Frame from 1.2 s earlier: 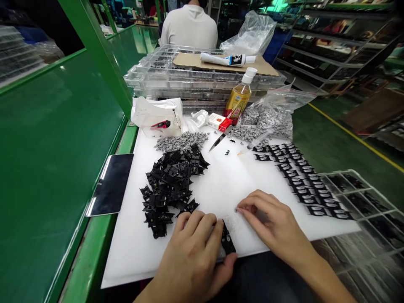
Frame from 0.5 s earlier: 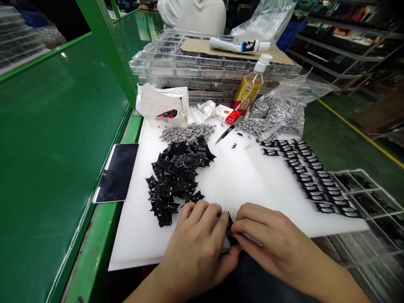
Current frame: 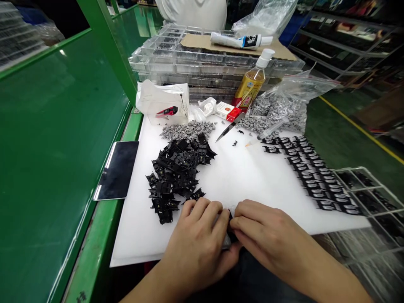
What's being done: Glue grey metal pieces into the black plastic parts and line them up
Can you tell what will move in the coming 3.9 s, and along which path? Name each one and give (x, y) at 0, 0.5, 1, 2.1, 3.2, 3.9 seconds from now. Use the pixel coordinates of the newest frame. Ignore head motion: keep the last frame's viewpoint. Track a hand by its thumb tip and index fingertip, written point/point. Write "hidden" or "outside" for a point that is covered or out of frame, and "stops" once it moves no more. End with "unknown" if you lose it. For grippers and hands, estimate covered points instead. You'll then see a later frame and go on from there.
black plastic part: (230, 227) (235, 225) (234, 216) (233, 215) (240, 214) (277, 154)
small grey metal piece: (234, 226) (236, 225) (235, 218) (234, 217) (238, 215) hidden
left hand: (237, 240)/(232, 218) (232, 240)/(239, 210) (227, 231)/(237, 224) (227, 230)/(236, 222) (222, 227)/(234, 219) (226, 230)/(239, 227)
right hand: (238, 227)/(238, 241) (253, 223)/(242, 209) (249, 222)/(235, 212) (247, 221)/(234, 212) (247, 218)/(244, 206) (286, 156)/(283, 152)

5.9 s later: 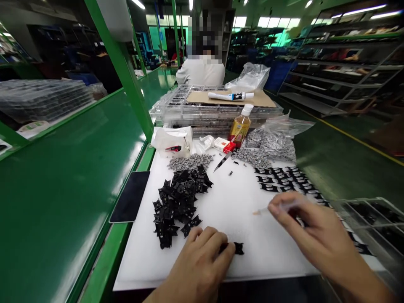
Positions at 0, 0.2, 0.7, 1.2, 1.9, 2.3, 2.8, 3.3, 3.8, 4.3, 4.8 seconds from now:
black plastic part: (235, 248) (233, 246) (232, 253) (237, 257) stops
clear glue syringe with orange tip: (282, 207) (282, 228) (286, 232) (297, 228) (282, 250) (284, 251) (287, 253) (283, 261) (290, 262) (288, 264) (283, 252)
left hand: (222, 257)/(236, 249) (222, 250)/(233, 235) (231, 262)/(241, 242) (242, 272)/(236, 245) stops
right hand: (266, 206)/(267, 208) (273, 229)/(270, 229) (276, 234)/(275, 234) (297, 225)/(292, 235) (308, 238)/(284, 260) (313, 239)/(287, 261) (318, 244)/(289, 264) (314, 254)/(287, 271) (324, 255)/(291, 270) (329, 259)/(288, 273) (312, 240)/(284, 264)

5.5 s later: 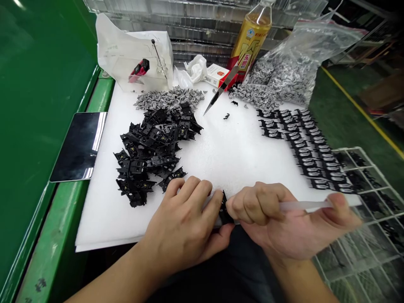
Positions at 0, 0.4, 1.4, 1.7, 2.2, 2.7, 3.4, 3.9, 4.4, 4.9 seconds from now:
clear glue syringe with orange tip: (284, 206) (285, 208) (287, 210) (282, 218) (288, 214) (290, 214) (225, 151) stops
small grey metal piece: hidden hidden hidden hidden hidden hidden hidden (198, 100) (247, 117) (234, 168)
left hand: (232, 224)/(221, 199) (231, 223)/(221, 199) (230, 224)/(221, 198) (231, 224)/(221, 199) (232, 225)/(221, 198) (232, 225)/(221, 199) (223, 224)/(219, 200) stops
right hand: (360, 196)/(288, 222) (362, 197)/(288, 221) (368, 198)/(290, 222) (372, 213)/(285, 227) (369, 207)/(289, 226) (365, 215)/(290, 227) (278, 82)/(234, 109) (195, 98)/(195, 90) (249, 124)/(245, 126) (243, 170)/(234, 171)

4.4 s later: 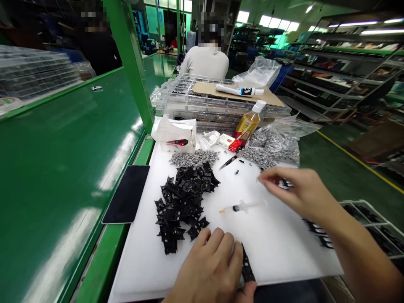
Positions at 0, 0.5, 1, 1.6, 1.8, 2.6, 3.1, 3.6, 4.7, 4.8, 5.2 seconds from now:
small grey metal piece: (258, 178) (253, 220) (257, 243) (250, 260) (249, 259) (246, 261) (247, 261) (249, 262) hidden hidden hidden
small grey metal piece: hidden hidden hidden hidden hidden (256, 158) (261, 188) (256, 233) (246, 263) stops
right hand: (260, 184)/(257, 185) (261, 222)/(253, 223) (263, 242)/(261, 246) (256, 260)/(256, 270) (257, 260)/(255, 269) (258, 160)/(257, 160) (267, 189)/(262, 191) (266, 236)/(256, 236) (254, 260)/(254, 277) (254, 259)/(254, 274) (255, 262)/(248, 274)

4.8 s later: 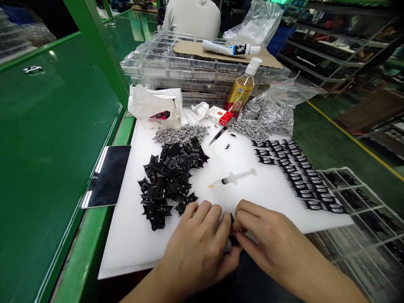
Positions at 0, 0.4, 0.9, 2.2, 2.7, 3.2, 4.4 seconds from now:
black plastic part: (232, 230) (232, 230) (234, 231) (231, 221) (232, 221) (232, 221) (237, 220)
left hand: (236, 243)/(230, 229) (235, 242)/(231, 225) (236, 244)/(234, 221) (228, 232)/(233, 230) (227, 231)/(234, 226) (226, 232)/(234, 226) (222, 230)/(234, 224)
right hand: (240, 227)/(239, 240) (240, 229)/(234, 240) (245, 227)/(243, 232) (243, 225)/(232, 215) (246, 225)/(232, 219) (248, 223)/(234, 215) (247, 224)/(239, 211)

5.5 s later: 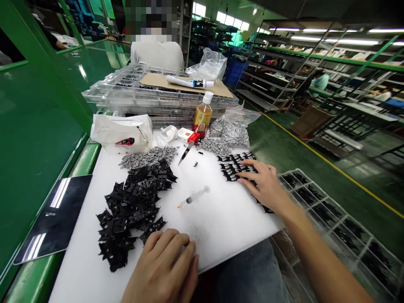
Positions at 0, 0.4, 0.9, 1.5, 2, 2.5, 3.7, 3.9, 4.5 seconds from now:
black plastic part: (153, 229) (153, 229) (153, 229) (153, 229) (153, 229) (196, 235) (205, 250) stops
clear glue syringe with orange tip: (196, 197) (196, 197) (196, 197) (196, 197) (196, 197) (196, 197) (259, 224) (261, 224) (248, 223)
left hand: (192, 253)/(199, 254) (193, 254)/(199, 255) (193, 254)/(197, 256) (192, 254)/(197, 256) outside (195, 270)/(196, 266) (204, 262)/(207, 236) (204, 261)/(204, 233) (204, 257)/(204, 231)
right hand: (240, 178)/(237, 177) (239, 176)/(236, 175) (240, 175)/(237, 171) (257, 175)/(241, 175) (183, 242)/(169, 225) (206, 229)/(196, 227) (237, 226)/(237, 233) (245, 224)/(243, 229) (268, 204)/(248, 235)

